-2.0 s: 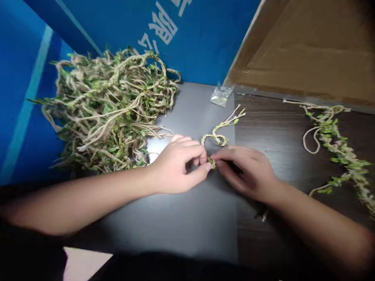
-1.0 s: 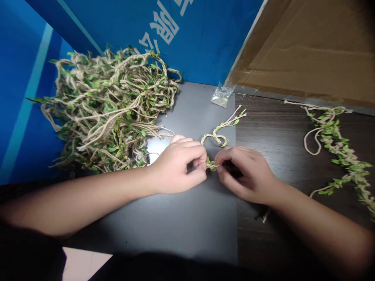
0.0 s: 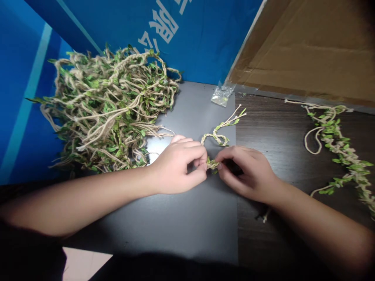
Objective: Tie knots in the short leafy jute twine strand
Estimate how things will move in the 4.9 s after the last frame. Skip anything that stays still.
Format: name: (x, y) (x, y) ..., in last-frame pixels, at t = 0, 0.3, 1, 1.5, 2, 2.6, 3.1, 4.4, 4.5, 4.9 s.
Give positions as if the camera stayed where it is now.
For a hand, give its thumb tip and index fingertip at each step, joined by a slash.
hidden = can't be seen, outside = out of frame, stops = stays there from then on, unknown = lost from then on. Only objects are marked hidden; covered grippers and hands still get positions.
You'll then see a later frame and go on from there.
right hand: (219, 167)/(217, 165) (219, 167)/(216, 166) (217, 168)/(214, 167) (217, 169)/(214, 168) (216, 169)/(213, 167) (217, 169)/(212, 167) (216, 169)/(212, 168) (213, 174)/(223, 177) (215, 173)/(221, 177) (223, 165)/(220, 165)

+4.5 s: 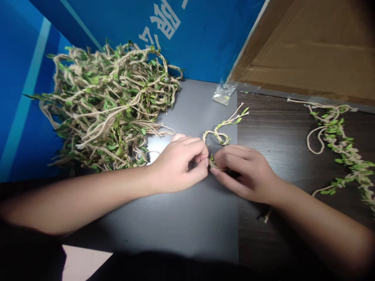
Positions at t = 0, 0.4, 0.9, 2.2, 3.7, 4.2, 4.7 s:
short leafy jute twine strand: (212, 162) (214, 161) (215, 161) (214, 168) (213, 152) (209, 154) (217, 164)
left hand: (205, 161)/(202, 166) (203, 161)/(201, 164) (204, 160)/(202, 165) (209, 174)/(211, 170) (206, 148)/(205, 150) (199, 147)/(192, 158) (202, 173)/(188, 177)
right hand: (216, 173)/(223, 176) (224, 164)/(222, 164) (221, 170)/(220, 169) (221, 173)/(222, 174) (218, 172)/(226, 176) (217, 170)/(220, 173) (255, 153)/(240, 170)

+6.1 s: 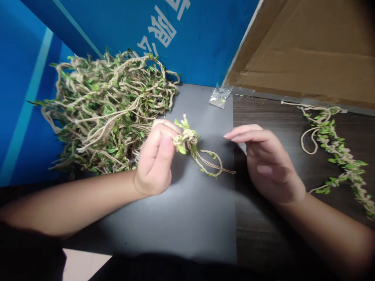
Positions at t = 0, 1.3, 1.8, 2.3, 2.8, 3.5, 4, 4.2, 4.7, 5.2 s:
short leafy jute twine strand: (192, 143) (211, 163) (212, 157) (213, 158) (212, 160) (211, 162) (211, 164) stops
left hand: (168, 139)/(180, 150) (209, 168)/(206, 167) (208, 161)/(204, 159) (209, 165)/(204, 165) (210, 166)/(206, 166) (209, 166)/(207, 160) (207, 168)/(203, 163) (207, 166)/(205, 165) stops
right hand: (270, 161)/(238, 145) (215, 171)/(213, 168) (222, 161)/(222, 157) (220, 161)/(219, 156) (217, 164)/(212, 158) (215, 170)/(213, 166) (214, 171)/(213, 167) stops

